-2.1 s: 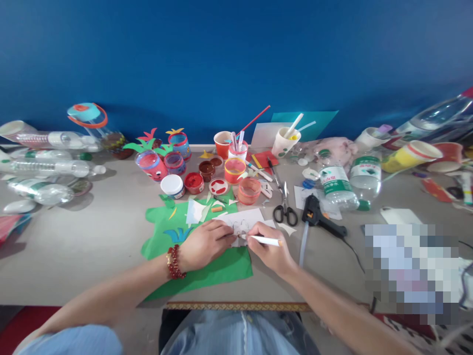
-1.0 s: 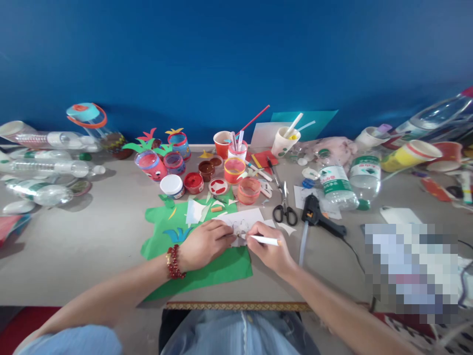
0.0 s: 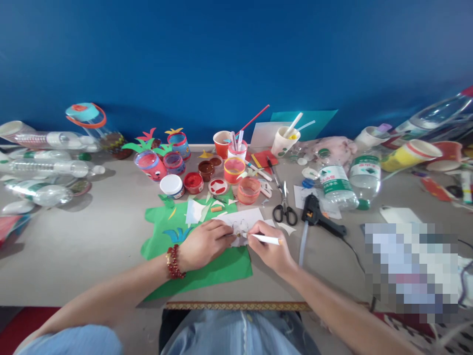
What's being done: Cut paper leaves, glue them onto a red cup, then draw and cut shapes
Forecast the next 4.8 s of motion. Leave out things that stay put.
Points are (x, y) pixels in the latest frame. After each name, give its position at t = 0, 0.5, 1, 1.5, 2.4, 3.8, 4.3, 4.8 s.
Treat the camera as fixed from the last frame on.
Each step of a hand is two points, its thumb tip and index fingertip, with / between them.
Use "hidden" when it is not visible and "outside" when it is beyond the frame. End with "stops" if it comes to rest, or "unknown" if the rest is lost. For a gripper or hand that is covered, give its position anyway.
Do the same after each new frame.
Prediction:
white marker: (265, 239) (265, 239) (266, 238) (264, 239) (264, 239) (273, 233) (269, 234) (291, 232)
left hand: (231, 245)/(237, 240) (231, 245)/(236, 239) (231, 245)/(236, 240) (231, 244)/(236, 240) (231, 244)/(237, 239) (231, 242)/(235, 241) (228, 237)/(234, 233) (229, 238)/(237, 229)
right hand: (250, 235)/(253, 241) (251, 234)/(252, 240) (252, 235)/(253, 241) (251, 236)/(252, 242) (251, 236)/(252, 242) (260, 226)/(261, 231) (258, 229)/(256, 230) (275, 226)/(271, 222)

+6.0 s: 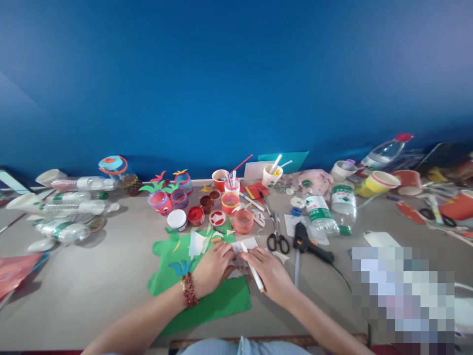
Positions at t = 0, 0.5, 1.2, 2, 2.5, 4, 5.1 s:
white marker: (253, 268) (254, 270) (293, 218) (292, 215) (274, 236) (269, 242) (226, 236)
orange marker cap: (217, 240) (217, 240) (217, 240) (217, 240) (216, 238) (233, 242) (210, 238)
left hand: (234, 265)/(236, 262) (234, 264)/(236, 266) (229, 261)/(236, 259) (212, 234)/(216, 235) (218, 242)/(217, 244) (231, 247)/(238, 228) (213, 240)/(210, 241)
right hand: (255, 272)/(240, 258) (259, 279)/(241, 257) (286, 215)/(277, 207) (285, 213)/(279, 211) (265, 229)/(269, 242) (256, 234)/(261, 250) (281, 199)/(280, 200)

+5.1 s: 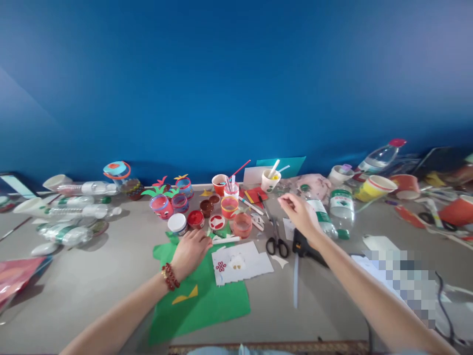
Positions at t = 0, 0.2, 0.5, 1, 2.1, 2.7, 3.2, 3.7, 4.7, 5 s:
black and silver pen: (264, 206) (264, 206) (263, 208) (269, 252) (257, 267) (255, 265) stops
left hand: (212, 244)/(210, 246) (214, 243)/(211, 243) (217, 251)/(217, 246) (226, 271)/(232, 268) stops
right hand: (279, 204)/(278, 205) (266, 205)/(267, 202) (263, 205)/(261, 199) (263, 248)/(262, 253) (245, 269)/(245, 272) stops

